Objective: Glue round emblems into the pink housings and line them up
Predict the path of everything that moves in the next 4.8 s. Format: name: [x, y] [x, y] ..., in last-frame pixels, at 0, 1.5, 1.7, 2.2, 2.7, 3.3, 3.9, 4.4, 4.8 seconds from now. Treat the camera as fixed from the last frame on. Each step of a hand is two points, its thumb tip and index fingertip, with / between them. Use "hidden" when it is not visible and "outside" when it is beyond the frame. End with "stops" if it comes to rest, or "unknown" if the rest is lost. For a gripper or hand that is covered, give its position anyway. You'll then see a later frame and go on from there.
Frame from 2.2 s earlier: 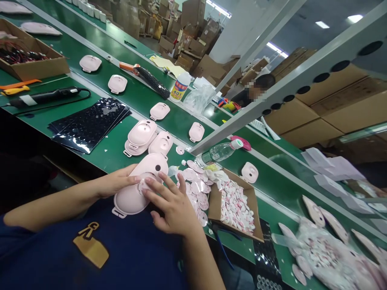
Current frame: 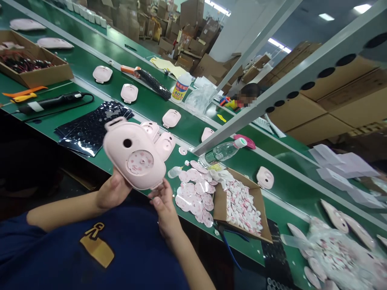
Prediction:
pink oval housing: [134, 155] [137, 168] [141, 169] [145, 167] [146, 175] [145, 177] [148, 178] [148, 171] [134, 167]
small glue squeeze bottle: [175, 172] [175, 172] [176, 172] [159, 213] [160, 217] [161, 218] [163, 219] [164, 220] [182, 178]
round pink patterned disc: [140, 163] [137, 172] [141, 174] [146, 182] hidden hidden hidden [144, 188] [133, 164]
left hand: [122, 173]/[144, 154] [135, 175]/[134, 152] [135, 176]/[135, 152] [135, 185]/[137, 158] [133, 190]/[136, 165] [133, 192]/[135, 165] [132, 193]/[138, 167] [137, 191]/[139, 161] [130, 165]/[130, 155]
right hand: [153, 198]/[157, 177] [173, 179]/[194, 168] [173, 173]/[180, 168] [160, 224]/[165, 203] [165, 225]/[163, 205] [165, 226]/[163, 205] [167, 227]/[165, 206] [166, 228]/[165, 207] [179, 185]/[179, 176]

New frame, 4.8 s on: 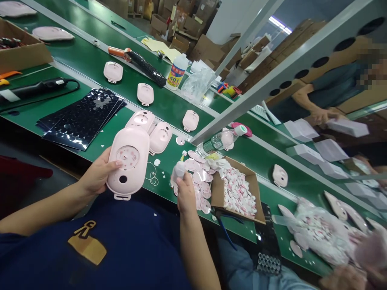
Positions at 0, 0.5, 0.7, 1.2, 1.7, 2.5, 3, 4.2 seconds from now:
pink oval housing: [128, 161] [122, 158] [124, 161] [130, 168] [135, 174] [162, 188] [162, 190] [165, 186]
small glue squeeze bottle: [180, 169] [172, 160] stops
round pink patterned disc: [128, 157] [120, 155] [123, 158] [130, 165] [136, 172] [166, 189] [166, 192] [164, 195]
right hand: [177, 177]/[177, 167] [174, 168]/[184, 155] [216, 180]/[216, 176] [221, 188]/[224, 184] [231, 185]/[235, 184] [167, 203]/[164, 193] [168, 204]/[166, 198] [168, 201]/[185, 180]

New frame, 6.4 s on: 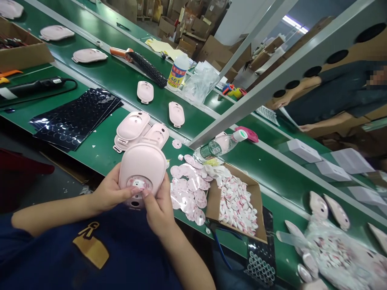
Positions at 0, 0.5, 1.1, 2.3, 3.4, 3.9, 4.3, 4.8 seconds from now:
pink oval housing: [142, 172] [142, 171] [171, 99] [177, 120] stops
pink oval housing: [145, 91] [145, 91] [145, 91] [105, 106] [120, 166] [135, 181] [139, 184] [137, 184]
round pink patterned disc: hidden hidden hidden hidden [185, 170] [140, 188] [145, 192] [144, 192]
left hand: [140, 188]/[135, 163] [140, 182]/[135, 163] [178, 92]/[176, 93] [102, 78]/[111, 78] [119, 140]/[125, 136] [138, 159]/[148, 151] [144, 166]/[152, 155] [145, 166]/[152, 157]
right hand: [144, 188]/[156, 163] [141, 200]/[157, 167] [175, 199]/[177, 189] [184, 185]/[180, 175] [184, 178]/[179, 178] [140, 213]/[133, 193] [137, 212]/[131, 197] [134, 213]/[132, 195]

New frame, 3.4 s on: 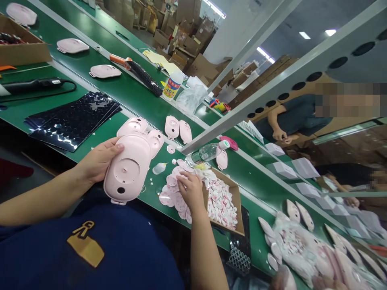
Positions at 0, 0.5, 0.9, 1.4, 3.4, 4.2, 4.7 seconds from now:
pink oval housing: [128, 168] [144, 181] [147, 183] [146, 183] [104, 119] [143, 163] [148, 169]
small glue squeeze bottle: [159, 168] [159, 168] [159, 168] [159, 168] [159, 168] [160, 189] [161, 213]
round pink patterned disc: [180, 173] [145, 189] [149, 192] [148, 192] [116, 146] [142, 174] hidden
left hand: [131, 145]/[133, 141] [147, 162]/[153, 155] [152, 168]/[156, 159] [153, 168]/[156, 161] [121, 137]/[121, 123] [135, 173]/[136, 155] [135, 182]/[143, 162]
right hand: [180, 181]/[175, 181] [144, 211]/[139, 192] [141, 210]/[137, 196] [139, 211]/[138, 194] [165, 184]/[166, 175] unknown

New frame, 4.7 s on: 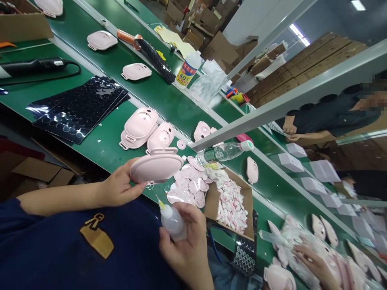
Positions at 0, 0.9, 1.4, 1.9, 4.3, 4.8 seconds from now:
pink oval housing: [156, 168] [159, 177] [159, 177] [160, 169] hidden [148, 174]
small glue squeeze bottle: [172, 222] [173, 221] [175, 222] [175, 222] [175, 164] [175, 164]
round pink patterned disc: hidden hidden hidden [159, 188] hidden [150, 173]
left hand: [143, 183]/[152, 162] [141, 188]/[156, 168] [142, 189]/[157, 171] [147, 190]/[156, 165] unknown
right hand: [169, 225]/[178, 204] [173, 222]/[175, 200] [174, 222]/[176, 202] [174, 223]/[177, 203] [220, 189]/[222, 186] [220, 202]/[216, 193]

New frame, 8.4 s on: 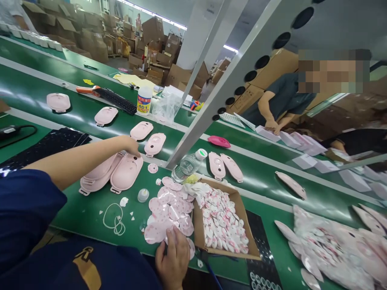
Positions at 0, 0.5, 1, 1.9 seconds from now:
pink oval housing: [126, 171] [107, 140] [96, 203] [109, 251]
round pink patterned disc: hidden hidden [149, 235] [126, 267]
left hand: [147, 149]/[145, 144] [101, 143]/[100, 120] [77, 203]/[87, 179] [94, 240]/[119, 219]
right hand: [165, 242]/[166, 229] [161, 245]/[160, 230] [153, 238]/[148, 238] [128, 278]/[131, 263]

